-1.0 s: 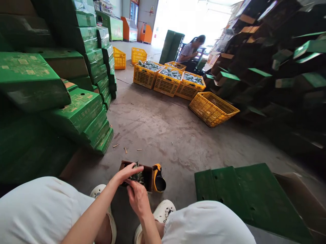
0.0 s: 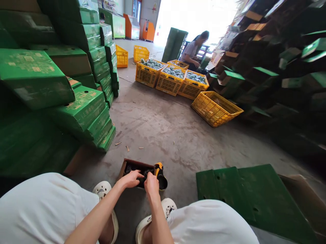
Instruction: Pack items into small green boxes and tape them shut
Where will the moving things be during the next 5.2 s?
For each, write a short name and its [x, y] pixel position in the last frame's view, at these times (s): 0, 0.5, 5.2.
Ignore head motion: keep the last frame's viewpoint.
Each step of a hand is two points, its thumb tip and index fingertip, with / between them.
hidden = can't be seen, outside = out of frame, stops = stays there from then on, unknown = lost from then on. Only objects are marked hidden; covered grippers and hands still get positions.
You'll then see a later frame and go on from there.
dark green wrapped item: [143, 177] [141, 178] [129, 174]
left hand: [136, 183]/[143, 177] [135, 180]/[141, 180] [130, 169]/[125, 161]

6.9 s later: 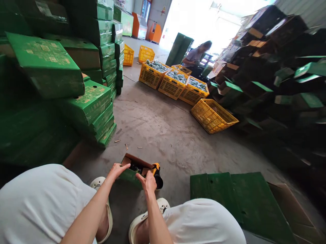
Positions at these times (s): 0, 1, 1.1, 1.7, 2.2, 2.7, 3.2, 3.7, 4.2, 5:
right hand: [138, 174]/[145, 174] [141, 175]/[141, 169] [139, 176]/[141, 168] [132, 183]/[133, 163] [137, 176]/[144, 164] [134, 187]/[142, 170] [137, 191]/[132, 166] [141, 183]/[133, 165] [137, 185]/[134, 161] [138, 163]/[137, 155]

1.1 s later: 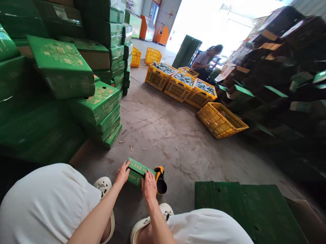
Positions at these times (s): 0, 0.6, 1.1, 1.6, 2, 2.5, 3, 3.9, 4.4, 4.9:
orange tape dispenser: [160, 180] [160, 180] [160, 180] [160, 180] [160, 180] [160, 180] [160, 180] [160, 180] [160, 175] [166, 158]
left hand: [128, 170]/[130, 160] [129, 167]/[131, 163] [138, 172]/[130, 164] [140, 177]/[138, 159] [129, 175]/[129, 160] [133, 184]/[134, 163] [134, 189]/[134, 166] stops
right hand: [142, 180]/[145, 172] [136, 186]/[137, 166] [141, 180]/[148, 168] [137, 191]/[146, 174] [140, 195]/[136, 169] [144, 187]/[137, 168] [141, 189]/[138, 164] [142, 166]/[141, 158] [156, 176]/[159, 184] [164, 156]/[164, 164]

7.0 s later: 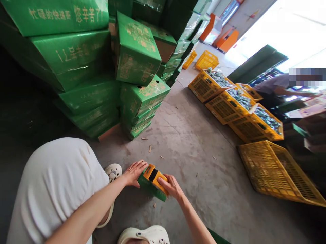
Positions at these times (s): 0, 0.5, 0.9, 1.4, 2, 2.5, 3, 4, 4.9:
left hand: [139, 190]/[149, 165] [139, 190]/[148, 169] [140, 171]/[143, 170] [146, 168]/[142, 170] [145, 165]/[143, 169] [131, 158]/[131, 160] [125, 160]/[127, 162] [130, 172]/[132, 166] [137, 187]/[147, 165]
right hand: [157, 178]/[162, 184] [152, 176]/[159, 182] [153, 177]/[159, 183] [152, 177]/[158, 183] [151, 177]/[157, 183] [158, 183]/[166, 188] [154, 180]/[163, 186] stops

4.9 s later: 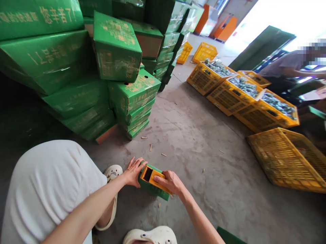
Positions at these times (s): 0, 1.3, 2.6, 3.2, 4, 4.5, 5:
orange tape dispenser: [155, 179] [166, 189] [179, 197] [196, 206] [180, 197] [182, 199] [183, 204]
left hand: [139, 187]/[147, 163] [143, 191]/[154, 168] [152, 193]/[162, 173] [160, 198]/[168, 178] [159, 197]/[168, 178] [148, 193]/[161, 177] [151, 193]/[155, 173]
right hand: [154, 176]/[163, 184] [165, 187]/[172, 191] [176, 194]/[184, 195] [193, 207]/[200, 211] [177, 196]/[181, 196] [180, 198]/[184, 194] unknown

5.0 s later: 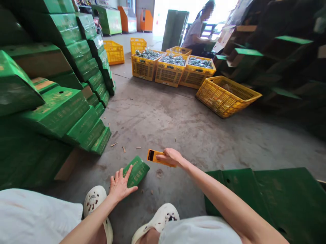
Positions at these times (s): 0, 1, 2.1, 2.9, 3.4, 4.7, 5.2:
small green cardboard box: [132, 174] [131, 182] [131, 182] [131, 182] [131, 182] [121, 178] hidden
orange tape dispenser: [156, 173] [145, 185] [156, 185] [156, 184] [155, 183] [131, 176] [152, 186]
left hand: [133, 184]/[129, 166] [130, 177]/[132, 176] [113, 167]/[114, 168] [120, 169]/[121, 171] [121, 172]/[120, 166] [122, 178]/[114, 163] unknown

